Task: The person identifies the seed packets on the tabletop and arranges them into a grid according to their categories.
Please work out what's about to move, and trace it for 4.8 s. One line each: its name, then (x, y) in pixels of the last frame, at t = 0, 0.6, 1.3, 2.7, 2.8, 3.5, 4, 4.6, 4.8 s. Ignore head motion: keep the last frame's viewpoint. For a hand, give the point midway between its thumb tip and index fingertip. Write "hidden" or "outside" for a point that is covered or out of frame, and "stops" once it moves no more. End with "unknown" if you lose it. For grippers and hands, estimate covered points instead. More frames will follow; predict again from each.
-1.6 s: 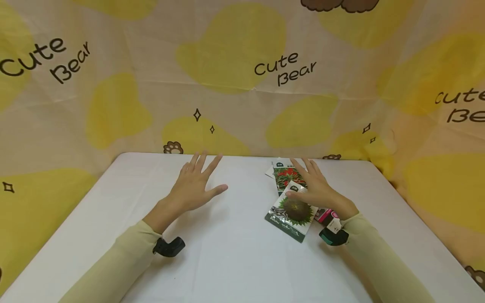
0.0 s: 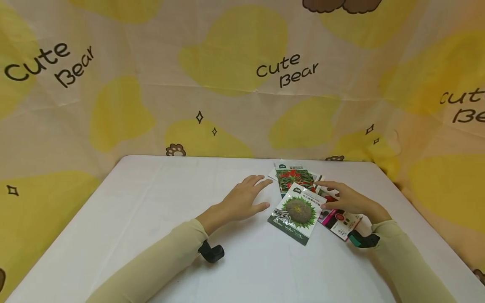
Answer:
sunflower seed packet: (298, 215) (298, 215) (299, 215) (292, 217) (291, 218) (285, 219) (278, 220) (270, 222) (267, 222)
left hand: (269, 193) (284, 204) (291, 209) (283, 218) (282, 219) (278, 220) (272, 221) (266, 224) (261, 224)

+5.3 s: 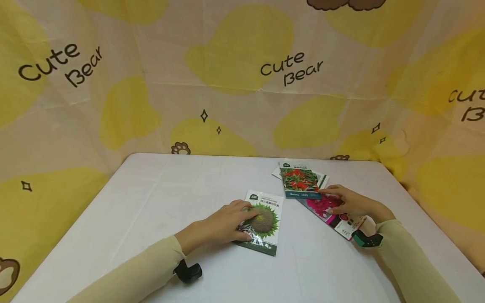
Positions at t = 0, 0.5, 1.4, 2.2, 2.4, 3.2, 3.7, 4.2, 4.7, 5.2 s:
sunflower seed packet: (259, 222) (248, 224) (226, 228) (206, 233) (199, 235) (186, 238) (181, 241) (176, 245) stops
left hand: (253, 225) (242, 227) (220, 232) (200, 239) (194, 241) (181, 243) (177, 248) (173, 251) stops

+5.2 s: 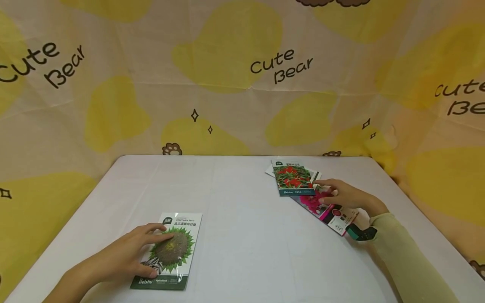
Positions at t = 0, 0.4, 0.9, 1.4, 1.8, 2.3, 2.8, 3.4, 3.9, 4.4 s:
red flower seed packet: (293, 178) (293, 178) (292, 178) (291, 178) (287, 182) (282, 186) (279, 190) (273, 195) (271, 197) (270, 201)
right hand: (314, 192) (306, 185) (298, 178) (295, 181) (290, 185) (282, 189) (278, 193) (272, 198) (270, 201) (267, 206)

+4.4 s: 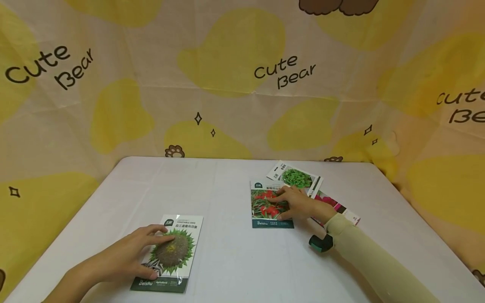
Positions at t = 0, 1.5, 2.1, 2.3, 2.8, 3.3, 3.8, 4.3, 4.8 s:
red flower seed packet: (271, 204) (266, 215) (262, 221) (261, 223) (259, 225) (256, 229) (254, 234) (251, 239) (248, 245)
right hand: (269, 209) (264, 220) (261, 228) (260, 230) (259, 233) (256, 237) (253, 243) (251, 248) (249, 255)

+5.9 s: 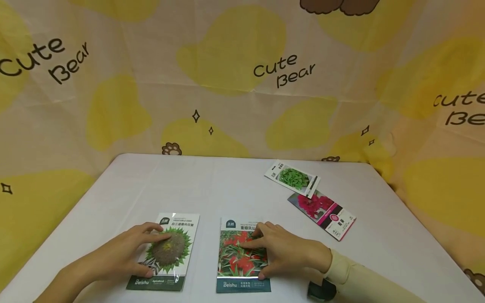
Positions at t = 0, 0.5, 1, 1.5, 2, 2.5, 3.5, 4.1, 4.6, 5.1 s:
right hand: (245, 262) (245, 262) (244, 259) (248, 246) (257, 230) (264, 219) (289, 180) (294, 176) (291, 177) (287, 178)

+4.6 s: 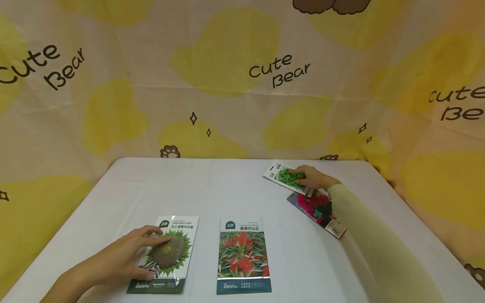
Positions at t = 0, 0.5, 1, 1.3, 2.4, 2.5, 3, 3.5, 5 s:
white seed packet with green leaves: (290, 178) (287, 178) (282, 179) (279, 179) (271, 180) (270, 180) (261, 181) (255, 182) (231, 185)
pink flower seed packet: (316, 213) (316, 213) (316, 213) (316, 213) (316, 213) (316, 213) (318, 203) (326, 203) (326, 203)
right hand: (289, 177) (286, 178) (281, 179) (279, 179) (272, 181) (271, 181) (261, 184) (254, 186) (231, 190)

